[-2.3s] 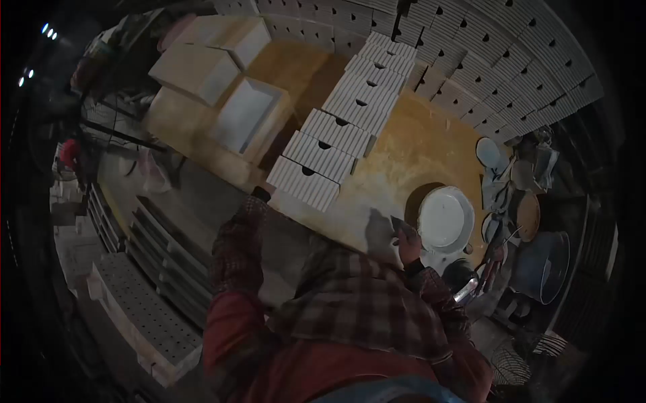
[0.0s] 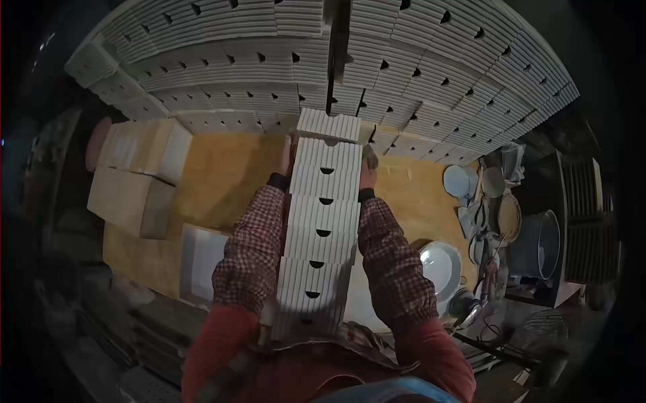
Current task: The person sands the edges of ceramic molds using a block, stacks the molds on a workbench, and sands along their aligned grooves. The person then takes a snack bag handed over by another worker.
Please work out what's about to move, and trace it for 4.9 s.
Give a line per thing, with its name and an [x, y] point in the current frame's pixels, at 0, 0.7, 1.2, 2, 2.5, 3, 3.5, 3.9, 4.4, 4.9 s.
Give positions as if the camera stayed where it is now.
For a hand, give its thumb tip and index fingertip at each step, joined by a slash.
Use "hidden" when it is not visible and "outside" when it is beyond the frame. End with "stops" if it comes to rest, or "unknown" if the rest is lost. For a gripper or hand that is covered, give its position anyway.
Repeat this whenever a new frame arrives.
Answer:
worn grey sanding block: [370, 156] [399, 218] [430, 280] [437, 276] [434, 284] [423, 290] [419, 270] [417, 272] [404, 165] [388, 136]
left hand: [286, 138]/[295, 134] [343, 131]/[347, 114] [345, 133]/[344, 114] [269, 234]/[256, 206] [275, 264]/[272, 251] [254, 255]/[242, 241] [297, 288]/[298, 268] [337, 175]/[337, 152] [339, 143]/[337, 126] [339, 120]/[334, 111]
right hand: [355, 158]/[357, 156] [396, 221]/[391, 213] [426, 281]/[425, 285] [433, 277]/[429, 281] [431, 287]/[429, 282] [403, 269]/[405, 261] [416, 274]/[408, 277] [411, 271]/[408, 268] [399, 168]/[394, 164] [383, 139]/[380, 132]

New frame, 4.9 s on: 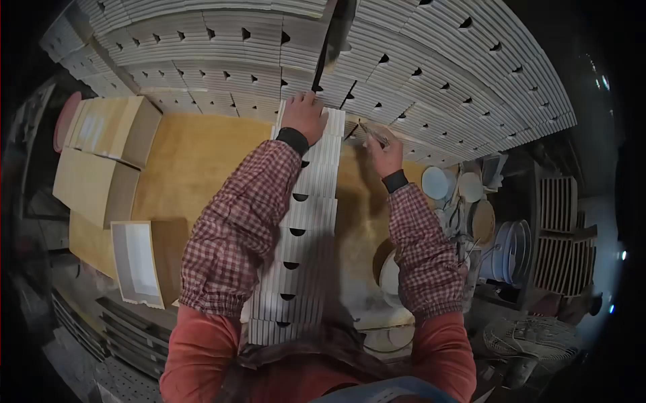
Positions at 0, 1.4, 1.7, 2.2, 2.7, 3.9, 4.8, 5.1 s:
worn grey sanding block: [373, 134] [358, 135] [353, 144] [361, 142] [360, 140] [351, 163] [365, 155] [362, 156]
left hand: [322, 111]/[317, 100] [321, 117]/[321, 110] [321, 117]/[320, 110] [322, 118]/[322, 109] [322, 118]/[322, 110] [324, 118]/[327, 109] [323, 118]/[327, 110] [324, 120]/[334, 110]
right hand: [368, 136]/[366, 128] [364, 140]/[348, 122] [361, 147]/[348, 130] [362, 146]/[349, 130] [364, 148]/[352, 127] [362, 166]/[348, 149] [365, 159]/[355, 142] [362, 159]/[352, 143]

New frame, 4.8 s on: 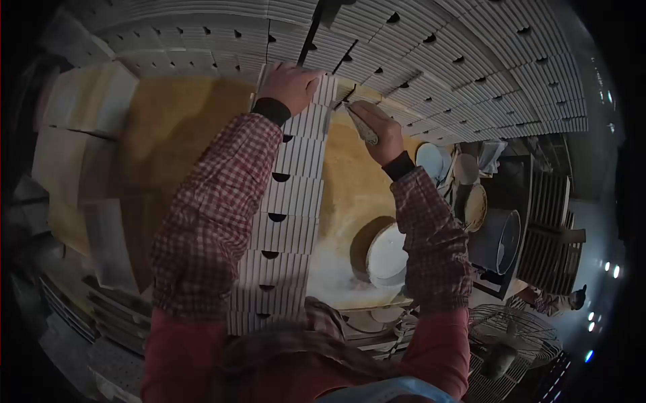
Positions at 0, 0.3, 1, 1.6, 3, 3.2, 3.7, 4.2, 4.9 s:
worn grey sanding block: [361, 125] [358, 125] [362, 116] [336, 145] [344, 160] [348, 156] [340, 169] [354, 165] [357, 146]
right hand: [360, 129]/[350, 109] [357, 128]/[348, 109] [358, 113]/[354, 124] [339, 148]/[336, 126] [355, 162]/[342, 142] [355, 158]/[342, 138] [352, 169]/[340, 149] [352, 168]/[342, 151] [350, 153]/[344, 150]

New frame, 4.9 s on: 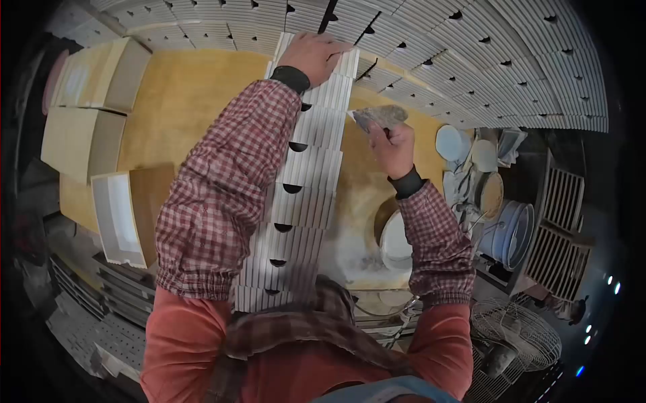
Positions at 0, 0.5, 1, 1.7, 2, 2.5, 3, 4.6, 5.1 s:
worn grey sanding block: [378, 117] [357, 147] [358, 151] [367, 140] [385, 137] [372, 157] [355, 161] hidden hidden
left hand: [336, 53]/[348, 46] [335, 53]/[347, 46] [337, 52]/[348, 47] [339, 56]/[350, 49] [328, 112]/[334, 103] [324, 149]/[335, 134] [324, 149]/[333, 134] [339, 139]/[340, 131] [344, 138]/[345, 126]
right hand: [371, 124]/[366, 120] [368, 149]/[357, 127] [362, 156]/[354, 130] [369, 141]/[359, 120] [376, 136]/[368, 128] [364, 157]/[359, 139] [364, 161]/[351, 141] [420, 121]/[419, 114] [431, 146]/[430, 139]

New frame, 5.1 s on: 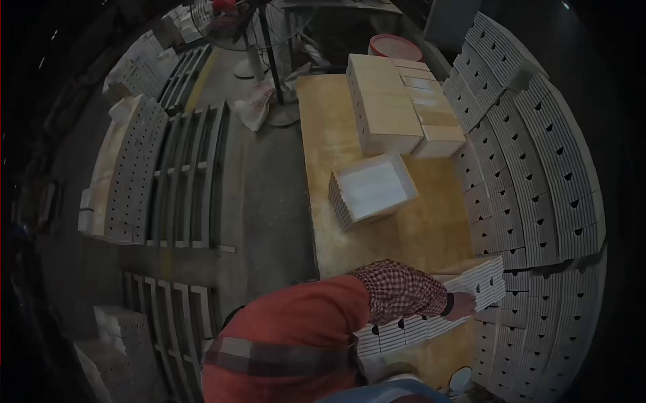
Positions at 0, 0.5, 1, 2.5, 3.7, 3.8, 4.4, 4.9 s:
worn grey sanding block: hidden hidden hidden [397, 379] [466, 329] [465, 329] [471, 325] [464, 336]
left hand: [462, 316]/[467, 313] [460, 311]/[474, 308] [428, 331]/[447, 322] stops
right hand: [455, 368]/[457, 365] [460, 369]/[462, 366] [440, 359]/[441, 356] [394, 377]/[389, 382] [464, 331]/[473, 321] [463, 330]/[471, 320] [469, 328]/[476, 316] [462, 334]/[469, 325]

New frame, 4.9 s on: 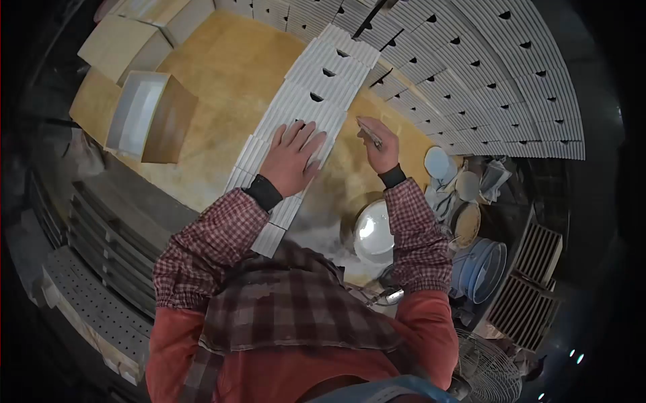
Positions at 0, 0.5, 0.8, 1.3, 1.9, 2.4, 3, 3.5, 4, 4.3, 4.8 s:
worn grey sanding block: [369, 132] [358, 139] [362, 140] [352, 150] [361, 150] [347, 158] [355, 160] [354, 158] [360, 145] [365, 148] [341, 171]
right hand: [365, 132]/[360, 117] [361, 144]/[353, 124] [363, 143]/[356, 123] [357, 151]/[349, 131] [357, 155]/[349, 133] [352, 158]/[344, 138] [353, 159]/[347, 140] [350, 159]/[345, 140] [352, 146]/[349, 156] [360, 148]/[356, 153] [346, 171]/[335, 153]

